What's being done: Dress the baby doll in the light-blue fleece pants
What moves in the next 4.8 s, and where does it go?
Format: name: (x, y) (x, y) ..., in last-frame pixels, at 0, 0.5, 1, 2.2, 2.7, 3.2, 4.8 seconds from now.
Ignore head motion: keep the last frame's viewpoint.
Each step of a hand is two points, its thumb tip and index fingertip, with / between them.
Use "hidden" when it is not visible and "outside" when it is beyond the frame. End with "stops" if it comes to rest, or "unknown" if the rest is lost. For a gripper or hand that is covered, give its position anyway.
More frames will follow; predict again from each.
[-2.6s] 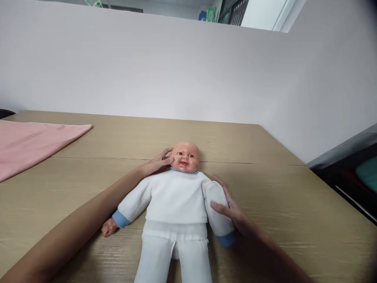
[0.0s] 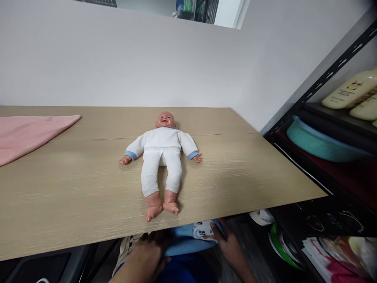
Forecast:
light-blue fleece pants with elephant bib: (190, 238) (201, 255) (180, 201) (166, 207) (154, 204) (169, 198) (170, 194)
right hand: (211, 223)/(207, 221) (219, 265)/(215, 256) (202, 147)/(202, 150) (185, 204)/(178, 177) (166, 195)/(159, 178) (162, 200)/(150, 175) (162, 185)/(155, 179)

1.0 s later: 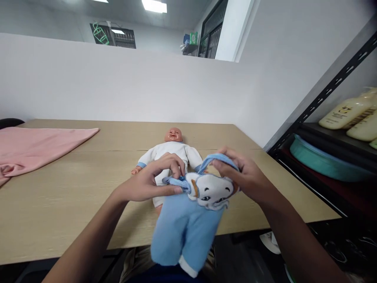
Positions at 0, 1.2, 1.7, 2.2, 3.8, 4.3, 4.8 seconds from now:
light-blue fleece pants with elephant bib: (190, 211) (175, 217) (163, 213) (177, 209) (178, 204) (176, 223) (173, 230)
left hand: (183, 191)/(176, 183) (176, 182)/(178, 179) (157, 182)/(164, 177) (163, 184)/(165, 183) (167, 204)/(167, 211) (155, 214)/(153, 217) (154, 224)/(155, 216)
right hand: (211, 160)/(210, 163) (195, 211)/(188, 186) (180, 201)/(172, 187) (175, 206)/(163, 184) (175, 194)/(168, 187) (171, 211)/(165, 204) (174, 221)/(167, 209)

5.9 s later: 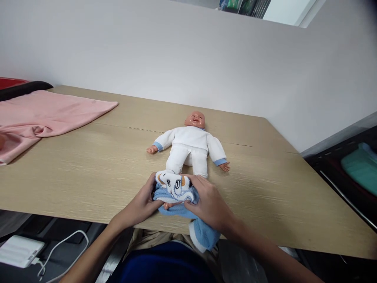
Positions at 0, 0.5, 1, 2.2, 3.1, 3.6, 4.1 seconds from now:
light-blue fleece pants with elephant bib: (180, 200) (189, 192) (189, 189) (197, 192) (196, 184) (201, 186) (203, 200)
left hand: (166, 197)/(168, 177) (168, 188)/(174, 180) (167, 172)/(170, 171) (198, 184)/(196, 185) unknown
right hand: (185, 199)/(180, 181) (187, 191)/(189, 189) (200, 181)/(198, 175) (215, 205)/(202, 184) (218, 188)/(203, 182) (211, 189)/(213, 174) (212, 215)/(210, 202)

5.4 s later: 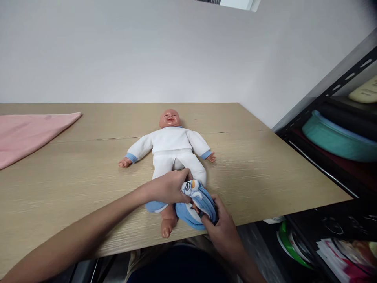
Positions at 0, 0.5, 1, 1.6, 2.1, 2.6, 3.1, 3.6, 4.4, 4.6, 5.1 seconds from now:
baby doll in white outfit: (172, 150) (172, 150) (172, 150) (172, 150) (172, 150) (172, 146) (174, 148) (172, 144) stops
light-blue fleece pants with elephant bib: (191, 204) (189, 195) (187, 187) (175, 179) (172, 170) (174, 163) (176, 163) (172, 158) (176, 156) stops
left hand: (190, 201)/(192, 184) (187, 197)/(195, 187) (195, 196)/(184, 186) (160, 174)/(161, 168) (155, 159)/(155, 155) (158, 146)/(159, 148) (153, 151)/(157, 150) (161, 139)/(159, 140) (153, 142)/(157, 139) (156, 139)/(162, 138) (152, 133)/(153, 138)
right hand: (203, 213)/(201, 203) (206, 206)/(207, 195) (206, 190)/(201, 181) (191, 158)/(193, 164) (187, 154)/(190, 156) (186, 144)/(189, 149) (193, 145)/(187, 144) (183, 145)/(185, 142) (194, 139)/(192, 143) (194, 136)/(191, 137) (197, 133)/(195, 139)

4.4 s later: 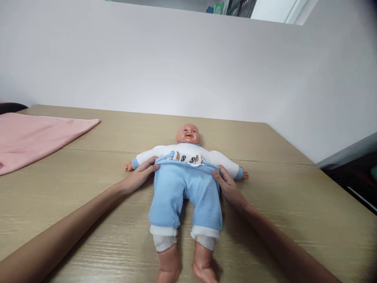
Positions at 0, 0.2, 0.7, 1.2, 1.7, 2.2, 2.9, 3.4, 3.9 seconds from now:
left hand: (161, 166)/(167, 161) (166, 164)/(172, 161) (162, 156)/(163, 161) (159, 156)/(161, 157) (158, 157)/(158, 159) (155, 168)/(157, 167) (155, 149)/(154, 150) (163, 149)/(164, 148) unknown
right hand: (212, 170)/(208, 172) (212, 164)/(207, 163) (217, 164)/(213, 170) (213, 157)/(214, 155) (154, 158)/(145, 157) (169, 145)/(154, 140) (165, 150)/(167, 152) (167, 146)/(170, 149) (181, 147)/(184, 149)

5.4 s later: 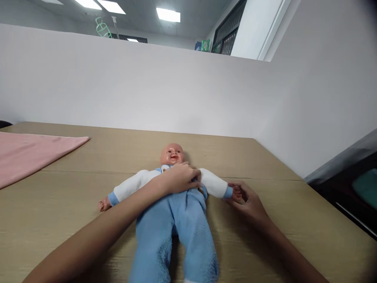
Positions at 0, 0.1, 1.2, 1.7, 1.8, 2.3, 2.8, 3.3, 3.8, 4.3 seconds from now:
left hand: (202, 187)/(199, 184) (205, 187)/(201, 185) (199, 172)/(197, 172) (194, 168)/(196, 166) (195, 168)/(197, 166) (188, 168)/(193, 166) (194, 172)/(193, 169) (156, 195)/(155, 194) (155, 189)/(151, 196) (154, 187)/(153, 193)
right hand: (224, 198)/(227, 187) (225, 194)/(231, 182) (208, 177)/(206, 182) unknown

